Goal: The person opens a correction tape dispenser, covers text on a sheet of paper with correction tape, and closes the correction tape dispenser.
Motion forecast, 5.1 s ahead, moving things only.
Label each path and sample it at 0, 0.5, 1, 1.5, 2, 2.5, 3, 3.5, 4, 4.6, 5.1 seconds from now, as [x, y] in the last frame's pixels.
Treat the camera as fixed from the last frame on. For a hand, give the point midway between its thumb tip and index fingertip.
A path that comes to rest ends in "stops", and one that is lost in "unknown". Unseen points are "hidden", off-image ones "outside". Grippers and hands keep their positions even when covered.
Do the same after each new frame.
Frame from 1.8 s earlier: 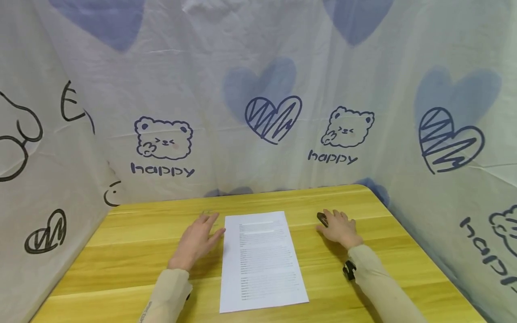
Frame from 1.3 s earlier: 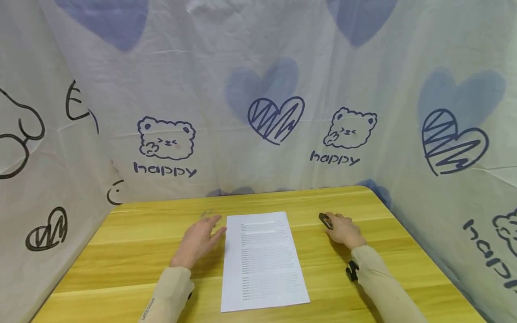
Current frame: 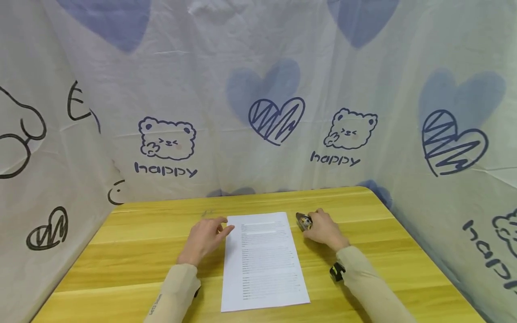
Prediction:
black and yellow correction tape dispenser: [305, 223] [293, 226] [285, 223] [279, 224] [268, 227] [267, 230] [267, 224] [266, 228] [272, 224] [276, 219] [276, 221]
small dark correction tape cap: [299, 216] [284, 220] [275, 217] [266, 218] [253, 222] [252, 226] [250, 226] [249, 230] [238, 230] [228, 227] [225, 231]
left hand: [231, 223] [233, 223] [236, 222] [241, 225] [250, 222] [254, 222] [250, 221] [252, 228] [246, 227] [242, 222] [236, 231]
right hand: [302, 222] [290, 225] [278, 222] [272, 221] [262, 226] [258, 229] [258, 219] [259, 224] [265, 220] stops

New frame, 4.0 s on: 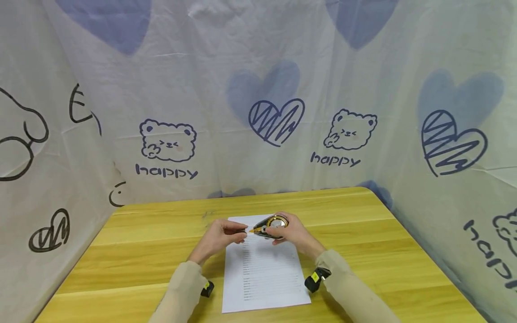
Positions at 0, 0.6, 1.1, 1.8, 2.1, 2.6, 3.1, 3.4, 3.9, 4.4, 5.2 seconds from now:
black and yellow correction tape dispenser: [272, 225] [277, 220] [277, 222] [270, 234] [269, 236] [265, 235] [264, 236] [262, 237] stops
small dark correction tape cap: [239, 231] [228, 228] [226, 232] hidden hidden hidden hidden hidden hidden hidden hidden
left hand: [247, 228] [242, 223] [237, 232] [244, 243] [245, 250] stops
right hand: [265, 221] [270, 217] [269, 220] [264, 236] [262, 237] stops

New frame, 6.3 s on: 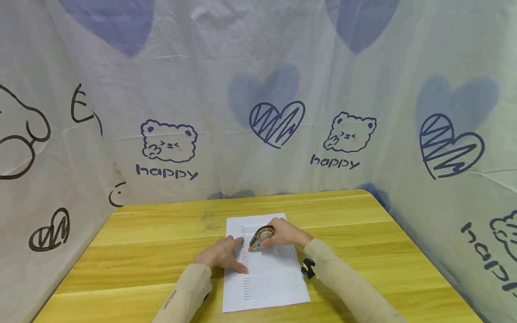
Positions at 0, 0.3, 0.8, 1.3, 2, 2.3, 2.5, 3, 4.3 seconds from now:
black and yellow correction tape dispenser: [262, 236] [262, 235] [264, 236] [265, 235] [267, 235] [268, 235] [269, 234] stops
right hand: [261, 238] [261, 238] [262, 238] [264, 238] [266, 239] [267, 239] [268, 239] stops

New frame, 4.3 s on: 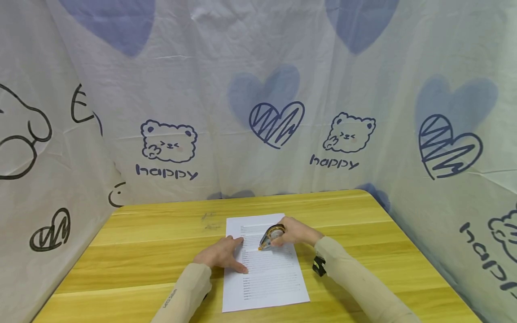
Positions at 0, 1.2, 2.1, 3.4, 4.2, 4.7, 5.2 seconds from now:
black and yellow correction tape dispenser: [272, 234] [275, 235] [276, 235] [279, 234] stops
right hand: [271, 239] [273, 238] [274, 238] [278, 238] [279, 238] stops

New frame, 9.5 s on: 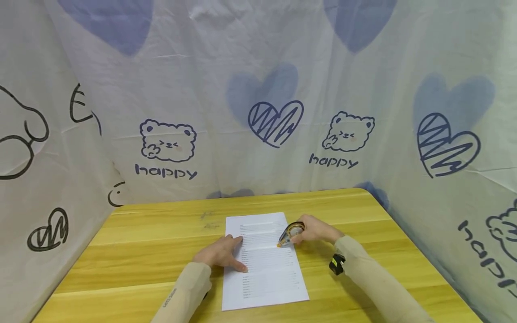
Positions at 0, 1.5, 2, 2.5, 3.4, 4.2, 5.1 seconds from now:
black and yellow correction tape dispenser: [291, 231] [291, 225] [286, 224] [279, 225] [275, 225] [273, 226] [268, 226]
small dark correction tape cap: hidden [232, 236] [235, 232] [241, 229] [253, 227] stops
right hand: [289, 236] [285, 228] [280, 224] [274, 223] [270, 223] [266, 223] [263, 223]

